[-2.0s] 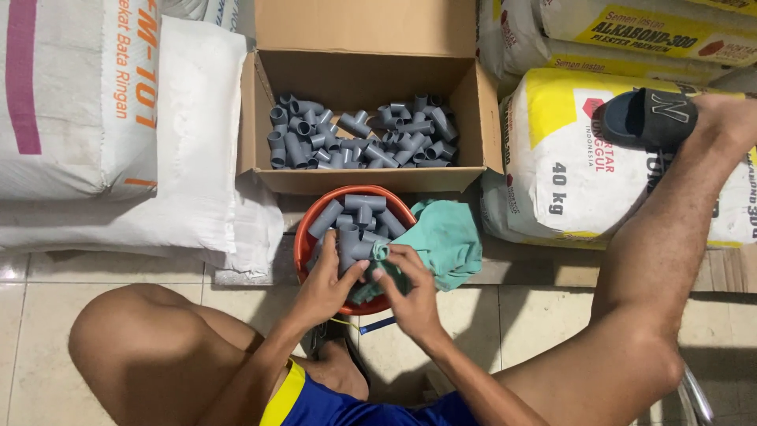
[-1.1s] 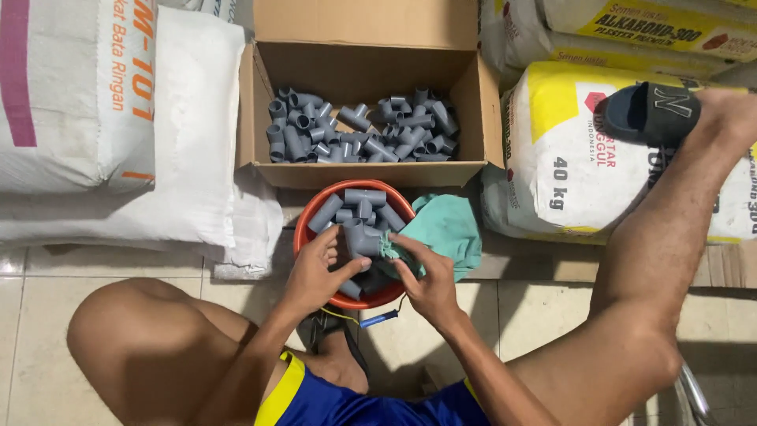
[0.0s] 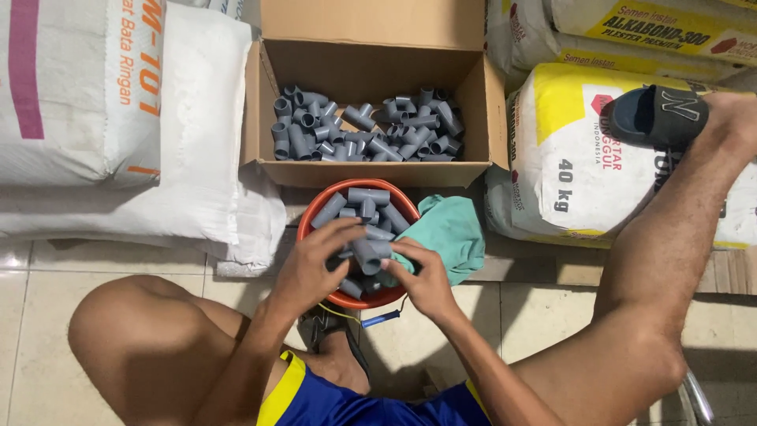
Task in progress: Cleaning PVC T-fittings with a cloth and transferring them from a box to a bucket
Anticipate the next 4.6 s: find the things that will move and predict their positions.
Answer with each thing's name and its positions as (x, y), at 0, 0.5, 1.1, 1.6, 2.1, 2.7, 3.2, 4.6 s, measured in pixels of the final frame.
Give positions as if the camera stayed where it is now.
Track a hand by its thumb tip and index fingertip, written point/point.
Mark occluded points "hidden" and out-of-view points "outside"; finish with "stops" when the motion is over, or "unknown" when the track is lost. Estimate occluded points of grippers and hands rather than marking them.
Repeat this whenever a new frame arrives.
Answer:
green cloth: (446, 238) (443, 237) (452, 237) (450, 223) (448, 236) (447, 235) (447, 237) (485, 229)
gray PVC T-fitting: (369, 252) (364, 247) (368, 239) (326, 211) (366, 249) (362, 228) (365, 248) (363, 266)
left hand: (348, 262)/(366, 234) (334, 246)/(348, 215) (364, 263)/(364, 236) (340, 230)/(323, 203) (354, 261)/(366, 238) (359, 242)/(363, 219) (364, 268)/(365, 220) (378, 279)/(360, 265)
right hand: (382, 265)/(377, 251) (380, 262)/(375, 254) (386, 263)/(382, 253) (455, 220)/(461, 199) (380, 264)/(378, 264) (389, 260)/(374, 251) (395, 256)/(385, 245) (539, 205)/(536, 200)

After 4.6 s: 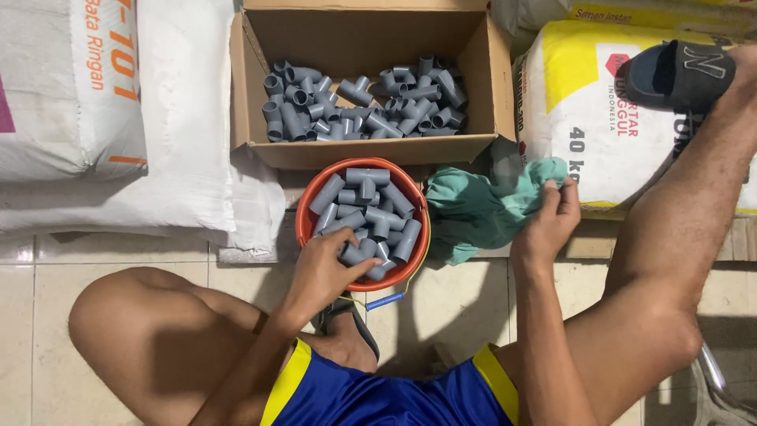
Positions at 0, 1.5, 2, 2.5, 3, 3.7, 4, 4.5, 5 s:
green cloth: (487, 208) (477, 205) (478, 206) (474, 197) (467, 193) (466, 196) (464, 194) (469, 212) (462, 219)
gray PVC T-fitting: (356, 91) (356, 91) (356, 91) (374, 96) (385, 99) (383, 86) (368, 81) (386, 204) (389, 205)
left hand: (375, 264)/(356, 250) (369, 256)/(371, 234) (355, 139)/(356, 121) (366, 104)/(397, 76) (369, 127)/(373, 111) (383, 100)/(380, 81) (384, 90)/(376, 77) (382, 231)/(367, 199) (389, 229)/(375, 200)
right hand: (546, 180)/(542, 174) (519, 183)/(512, 176) (521, 184)/(515, 176) (520, 183)/(512, 174) (502, 176)/(495, 171) (500, 177)/(492, 173) (492, 172)/(485, 165) (416, 253)/(408, 231) (407, 266)/(405, 244)

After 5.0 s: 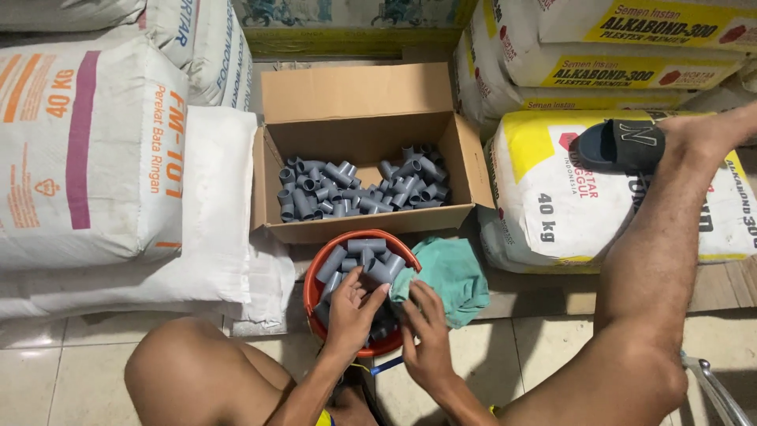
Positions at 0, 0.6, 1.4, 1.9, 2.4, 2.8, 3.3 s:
gray PVC T-fitting: (383, 270) (372, 278) (387, 278) (371, 298) (379, 282) (376, 281) (384, 295)
left hand: (385, 292)/(373, 267) (377, 295)/(375, 280) (384, 310)/(378, 256) (380, 306)/(381, 260) (389, 302)/(377, 256) (389, 308)/(369, 267) (395, 328)/(375, 278)
right hand: (403, 324)/(399, 304) (391, 329)/(387, 291) (404, 304)/(397, 284) (400, 311)/(380, 284) (390, 314)/(386, 292) (393, 313)/(390, 297) (406, 298)/(399, 280)

